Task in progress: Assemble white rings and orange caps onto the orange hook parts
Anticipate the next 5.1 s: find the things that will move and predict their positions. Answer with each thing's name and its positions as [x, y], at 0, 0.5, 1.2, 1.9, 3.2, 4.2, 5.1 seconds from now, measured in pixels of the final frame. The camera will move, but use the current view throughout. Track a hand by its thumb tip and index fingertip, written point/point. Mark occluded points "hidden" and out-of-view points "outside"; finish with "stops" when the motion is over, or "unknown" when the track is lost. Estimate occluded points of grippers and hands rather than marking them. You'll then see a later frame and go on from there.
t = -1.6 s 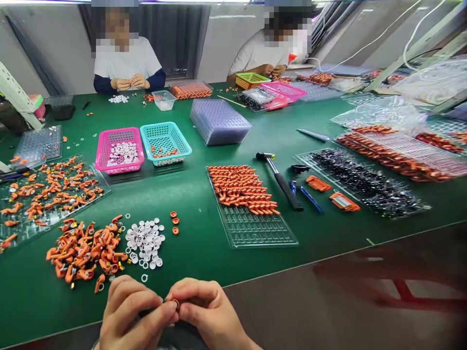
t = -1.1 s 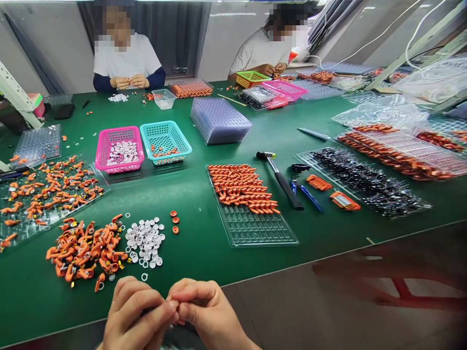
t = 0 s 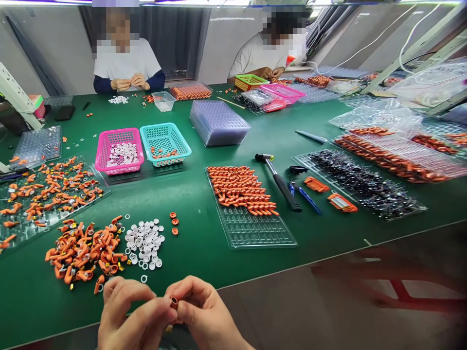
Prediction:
orange hook part: [174, 305] [179, 320] [169, 311] [170, 302] [169, 297] [173, 305] [169, 292]
left hand: [157, 301]/[167, 304] [170, 315]/[181, 303] [166, 296]/[175, 290] [168, 293]/[170, 297] [170, 303]/[164, 305] [168, 305]/[177, 305] [165, 297]/[172, 296]
right hand: [178, 309]/[177, 300] [175, 328]/[177, 297] [175, 321]/[173, 292] [169, 321]/[169, 294] [159, 311]/[166, 299] [171, 323]/[176, 311] [181, 305]/[166, 299]

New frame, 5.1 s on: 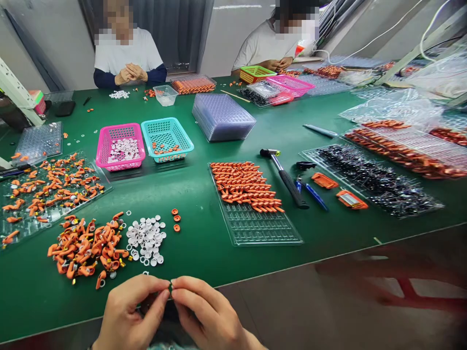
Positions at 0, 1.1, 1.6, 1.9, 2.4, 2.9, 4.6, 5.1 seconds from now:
orange hook part: [170, 289] [172, 286] [172, 290] [172, 292] [172, 293] [171, 299] hidden [234, 229]
left hand: [165, 293]/[173, 293] [162, 295]/[179, 287] [173, 293]/[174, 302] [174, 293]/[173, 305] [175, 296]/[174, 311] [175, 297]/[169, 324] unknown
right hand: [181, 302]/[167, 296] [181, 292]/[175, 289] [183, 291]/[176, 290] [182, 294]/[175, 290] [181, 296]/[174, 295] [178, 302]/[170, 302] unknown

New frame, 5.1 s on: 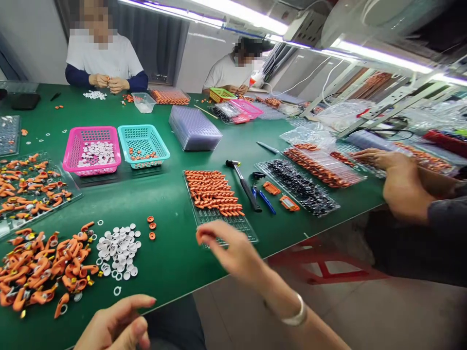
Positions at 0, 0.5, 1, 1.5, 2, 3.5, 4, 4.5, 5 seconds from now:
orange hook part: [207, 236] [219, 212] hidden hidden hidden hidden hidden hidden hidden
orange hook part: hidden hidden hidden [120, 304] [128, 316] [134, 312] [133, 317] [123, 323] [131, 332]
right hand: [204, 239]/[198, 243] [221, 211]/[213, 210] [94, 280]/[83, 290] [113, 314]/[120, 301] [122, 324]/[127, 322] [136, 316]/[126, 317] [138, 312]/[128, 318] [125, 334]/[122, 340] [139, 326]/[129, 341]

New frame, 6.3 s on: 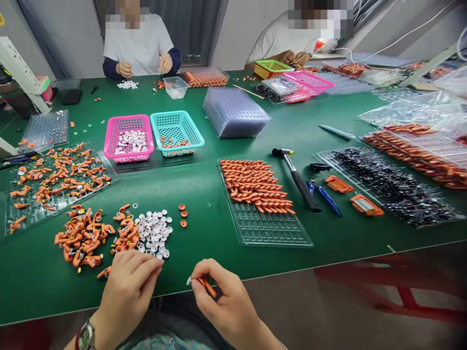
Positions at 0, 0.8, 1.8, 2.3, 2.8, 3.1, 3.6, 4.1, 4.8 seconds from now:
orange hook part: [205, 286] [201, 283] [187, 289] [185, 291] [188, 297] [184, 291] [187, 285] [215, 270] [208, 266]
white plastic ring: hidden [168, 251] [168, 285] [168, 287] [171, 297] [168, 292] [172, 284] [198, 262] [193, 266]
round orange cap: [183, 224] [183, 224] [183, 224] [183, 224] [183, 224] [183, 224] [183, 224] [183, 221] [179, 249]
left hand: [155, 267]/[165, 265] [162, 255]/[171, 257] [166, 286]/[171, 288] [164, 287]/[170, 283] [164, 302]/[166, 296] [160, 297]/[162, 280] [165, 285]/[169, 275] [181, 233]/[185, 233] [179, 269]/[191, 269]
right hand: [196, 279]/[194, 288] [191, 278]/[191, 286] [175, 284]/[178, 292] [175, 288]/[179, 295] [172, 297]/[175, 299] [174, 295]/[172, 298] [181, 286]/[176, 290] [203, 263]/[205, 270] [196, 264]/[196, 269]

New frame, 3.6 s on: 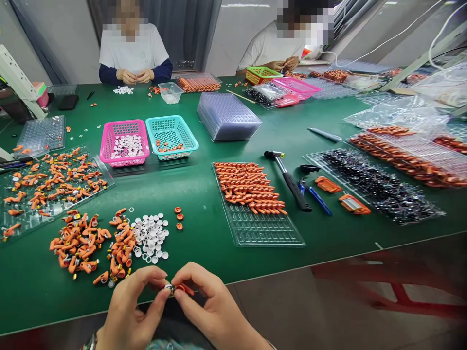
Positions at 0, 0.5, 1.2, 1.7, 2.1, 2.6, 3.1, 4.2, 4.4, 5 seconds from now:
orange hook part: [183, 289] [210, 273] [204, 269] [190, 279] [195, 277] [188, 282] [185, 284] [191, 289] [191, 289] [187, 284]
white plastic ring: [169, 289] [194, 265] [189, 270] [175, 278] [179, 276] [174, 278] hidden hidden hidden hidden
round orange cap: [180, 226] [181, 225] [176, 253] [172, 280] [172, 280] [172, 281] [171, 283] hidden hidden [172, 290]
left hand: [161, 289]/[166, 280] [177, 237]/[181, 236] [176, 273]/[187, 272] [170, 281]/[178, 285] [169, 283]/[176, 279] [167, 283]/[171, 275] [167, 285]/[171, 280] [161, 298]/[173, 318] [165, 295]/[170, 303] [166, 294]/[164, 289]
right hand: [177, 290]/[172, 295] [199, 266]/[201, 273] [192, 267]/[192, 273] [181, 282]/[179, 286] [186, 276]/[187, 285] [181, 279]/[181, 288] [179, 283]/[179, 290] [173, 296]/[181, 293] [174, 294]/[180, 293] [173, 291]/[173, 289]

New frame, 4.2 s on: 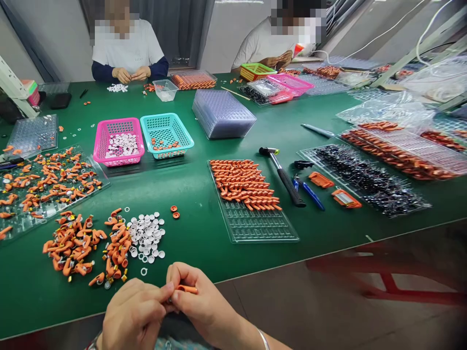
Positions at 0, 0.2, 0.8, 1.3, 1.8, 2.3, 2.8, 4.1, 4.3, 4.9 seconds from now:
orange hook part: [186, 289] [187, 289] [182, 284] [174, 288] [173, 293] [170, 293] [174, 296] [175, 296] [174, 298] [171, 299]
left hand: [157, 299]/[168, 319] [161, 295]/[165, 304] [162, 294]/[159, 290] [160, 288]/[148, 277] [167, 297]/[158, 283] [170, 299]/[171, 294] [162, 303]/[173, 300] [161, 295]/[170, 295] [163, 297]/[171, 298] [164, 299]/[164, 287]
right hand: [168, 297]/[177, 293] [169, 295]/[176, 293] [168, 292]/[169, 289] [169, 285]/[168, 291] [171, 288]/[166, 286] [175, 294]/[170, 284] [178, 301]/[173, 287] [176, 296]/[172, 287] [175, 299]/[173, 290] [175, 304]/[172, 292]

